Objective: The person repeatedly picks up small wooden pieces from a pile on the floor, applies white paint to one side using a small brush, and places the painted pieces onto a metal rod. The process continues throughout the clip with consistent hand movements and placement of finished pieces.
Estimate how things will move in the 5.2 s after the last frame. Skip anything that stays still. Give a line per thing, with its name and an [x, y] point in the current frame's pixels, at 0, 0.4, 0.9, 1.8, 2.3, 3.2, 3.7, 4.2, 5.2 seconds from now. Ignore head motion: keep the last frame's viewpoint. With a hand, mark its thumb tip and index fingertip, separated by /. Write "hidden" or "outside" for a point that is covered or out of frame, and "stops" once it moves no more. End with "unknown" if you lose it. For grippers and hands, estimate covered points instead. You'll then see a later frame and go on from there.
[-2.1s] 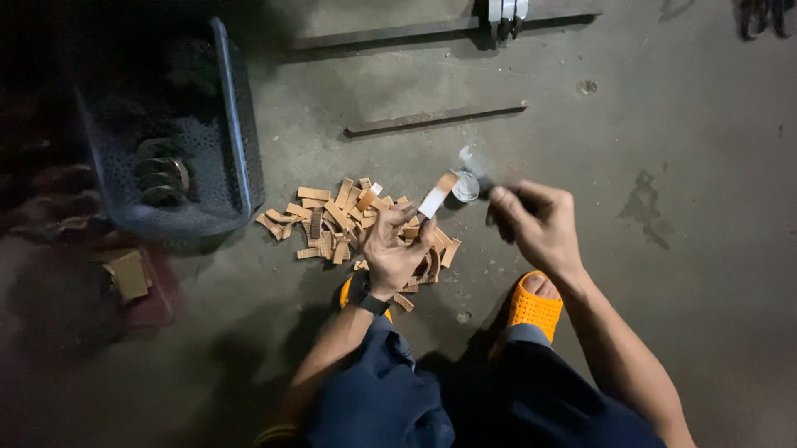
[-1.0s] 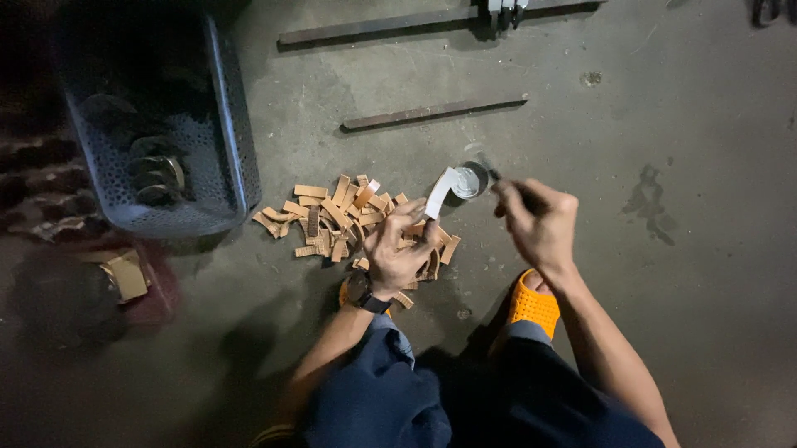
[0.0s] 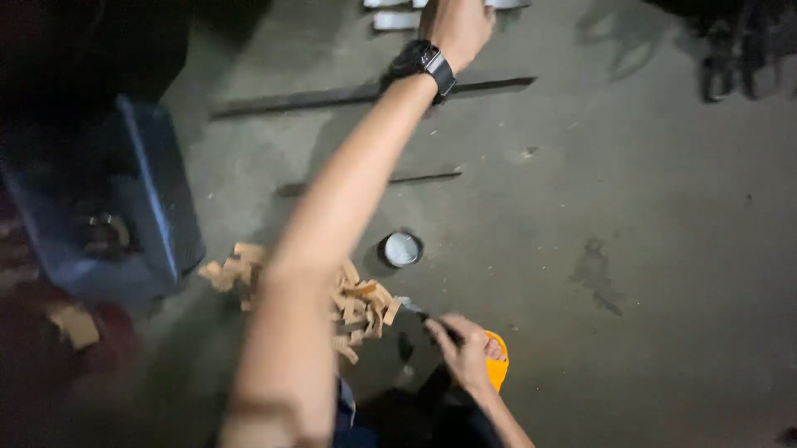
small metal spatula with dark handle: [426, 319] [451, 287] [413, 264] [426, 272] [415, 276] [406, 367] [395, 349] [385, 375] [381, 376]
curved metal brake shoe: hidden hidden hidden hidden [37, 175] [307, 382] [309, 390] stops
left hand: [491, 9]/[474, 20] [369, 260]/[374, 206] [390, 252]/[393, 228] outside [91, 160]/[74, 161] [361, 373]/[350, 352] [353, 376]/[345, 357] [357, 379]/[348, 358] [356, 382]/[347, 359]
right hand: [429, 325]/[430, 330] [456, 299]/[457, 287] [422, 265]/[429, 276] [431, 276]/[435, 276] [418, 284]/[421, 272] [418, 375]/[417, 393] [408, 362]/[407, 361] [390, 388]/[392, 383] [390, 390]/[394, 383]

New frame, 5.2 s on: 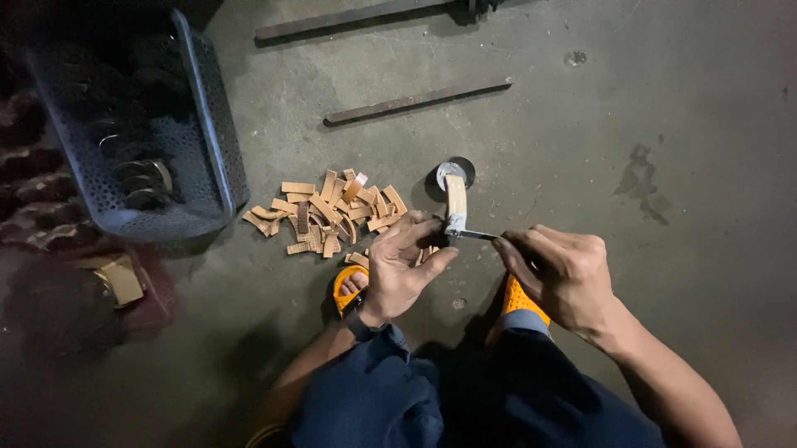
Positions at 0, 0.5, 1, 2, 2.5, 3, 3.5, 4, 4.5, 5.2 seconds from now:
small metal spatula with dark handle: [486, 236] [496, 220] [510, 215] [533, 181] [510, 194] [486, 198] [481, 202] [508, 191] [491, 223] [496, 225]
curved metal brake shoe: [456, 205] [469, 219] [477, 230] outside outside stops
curved metal brake shoe: hidden hidden hidden hidden hidden hidden [61, 101] [361, 178] [469, 193] [463, 196]
left hand: [458, 249]/[448, 228] [459, 255]/[453, 237] [456, 264]/[455, 245] [453, 13]/outside [424, 83]/[417, 67] [69, 102]/[67, 107] [64, 91]/[70, 101] [397, 208]/[393, 194] [469, 244]/[461, 221] [460, 238]/[451, 218]
right hand: [498, 246]/[498, 244] [519, 227]/[513, 237] [521, 222]/[524, 239] [535, 201]/[529, 203] [518, 210]/[512, 211] [492, 209]/[496, 204] [490, 214]/[490, 208] [520, 200]/[517, 207] [503, 228]/[506, 244] [511, 233]/[511, 235]

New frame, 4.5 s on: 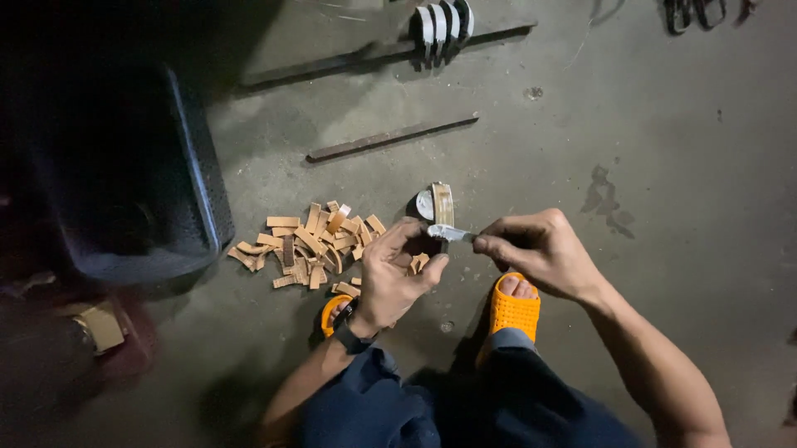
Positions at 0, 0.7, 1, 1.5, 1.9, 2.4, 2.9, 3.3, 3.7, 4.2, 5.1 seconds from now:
small metal spatula with dark handle: [466, 236] [471, 238] [472, 227] [486, 223] [505, 212] [487, 235] [488, 237] [475, 237] [447, 238] [457, 237] [460, 257]
curved metal brake shoe: [442, 208] [438, 211] [443, 217] [455, 237] [423, 196] [397, 35] [419, 33] stops
curved metal brake shoe: hidden hidden hidden hidden hidden hidden hidden hidden hidden [33, 131] [435, 231]
left hand: [448, 257]/[439, 236] [439, 252]/[430, 234] [440, 256]/[434, 238] [439, 273]/[437, 253] [428, 232]/[424, 216] [399, 67]/[395, 52] [419, 69]/[421, 41] [302, 134]/[295, 125] [42, 134]/[44, 143] [58, 132]/[60, 133] [448, 273]/[438, 261]
right hand: [477, 240]/[481, 254] [485, 244]/[485, 246] [495, 235]/[490, 241] [498, 229]/[505, 249] [503, 227]/[503, 227] [489, 248]/[488, 261] [491, 250]/[486, 255] [479, 247]/[475, 250] [453, 250]/[451, 250] [461, 250]/[463, 247] [472, 263]/[473, 274]

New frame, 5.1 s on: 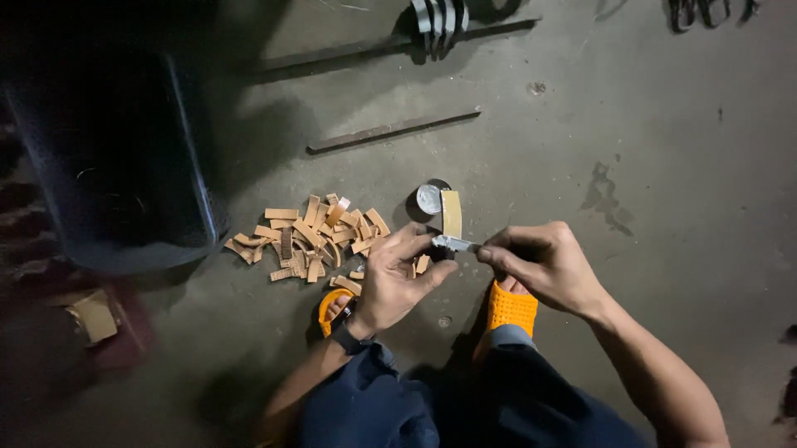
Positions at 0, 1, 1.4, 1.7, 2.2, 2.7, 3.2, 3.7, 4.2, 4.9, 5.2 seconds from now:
small metal spatula with dark handle: [471, 246] [478, 231] [490, 226] [539, 184] [489, 233] [477, 225] [467, 225] [432, 225] [475, 178] [491, 226] [490, 238]
curved metal brake shoe: [451, 217] [451, 226] [460, 240] [452, 213] [392, 17] [406, 23] stops
curved metal brake shoe: hidden hidden hidden hidden hidden hidden hidden [33, 95] [340, 164] [463, 203] [449, 203]
left hand: [459, 263]/[448, 250] [451, 263]/[446, 249] [446, 273]/[445, 259] [446, 249]/[440, 234] [399, 45]/[388, 34] [400, 98]/[391, 92] [61, 153]/[62, 151] [74, 90]/[68, 93] [355, 200]/[355, 199] [472, 247]/[461, 240] [459, 248]/[447, 238]
right hand: [483, 253]/[483, 264] [497, 235]/[497, 244] [500, 231]/[512, 252] [537, 195]/[535, 216] [494, 240]/[488, 257] [483, 231]/[480, 247] [471, 233]/[476, 228] [439, 236]/[444, 232] [487, 187]/[486, 185] [505, 228]/[508, 237] [510, 243]/[511, 248]

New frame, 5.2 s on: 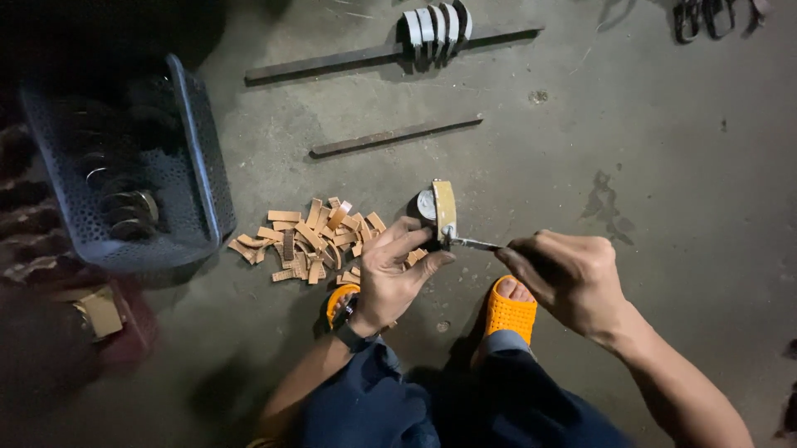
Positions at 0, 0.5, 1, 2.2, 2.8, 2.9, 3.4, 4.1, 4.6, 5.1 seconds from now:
small metal spatula with dark handle: [486, 246] [490, 233] [507, 222] [462, 248] [438, 238] [435, 238] [444, 241] [490, 223] [466, 254] [473, 255]
curved metal brake shoe: [445, 212] [461, 224] [475, 241] [398, 38] stops
curved metal brake shoe: hidden hidden hidden hidden hidden [80, 166] [85, 162] [407, 210] [447, 227] [438, 223]
left hand: [454, 255]/[443, 245] [462, 261]/[456, 252] [459, 273]/[458, 261] [395, 80]/[394, 71] [69, 153]/[71, 162] [97, 153]/[96, 167] [79, 156]/[86, 160] [419, 249]/[408, 240] [454, 270]/[445, 251] [441, 263]/[433, 247]
right hand: [505, 251]/[506, 257] [510, 238]/[506, 242] [520, 229]/[524, 245] [469, 259]/[468, 271] [443, 250]/[446, 245] [440, 249]/[442, 245] [448, 251]/[450, 249] [500, 226]/[497, 231] [477, 259]/[477, 270] [496, 260]/[491, 266]

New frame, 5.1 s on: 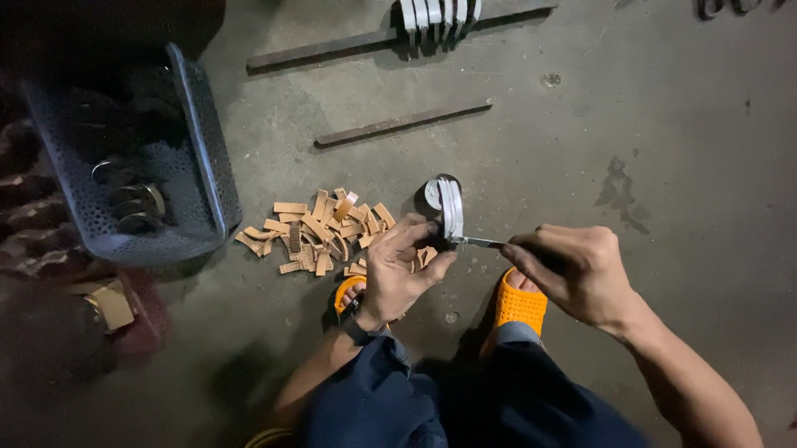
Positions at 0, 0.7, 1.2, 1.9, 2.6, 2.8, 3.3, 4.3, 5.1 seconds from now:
small metal spatula with dark handle: [488, 243] [491, 230] [498, 227] [478, 223] [476, 229] [470, 233] [481, 221] [496, 189] [583, 13]
curved metal brake shoe: [451, 209] [459, 225] [463, 243] [440, 207] [432, 203] [441, 207] [453, 222] [414, 151] [388, 19]
left hand: [454, 251]/[446, 235] [456, 259]/[450, 240] [446, 275]/[445, 256] [439, 243]/[434, 225] [435, 240]/[430, 224] [440, 243]/[433, 229] [446, 254]/[443, 237] [413, 176]/[408, 174] [377, 36]/[372, 20]
right hand: [512, 247]/[507, 254] [509, 232]/[507, 242] [511, 234]/[517, 253] [494, 229]/[489, 242] [493, 235]/[489, 240] [484, 241]/[484, 241] [497, 226]/[494, 231] [502, 202]/[499, 201] [576, 37]/[564, 43]

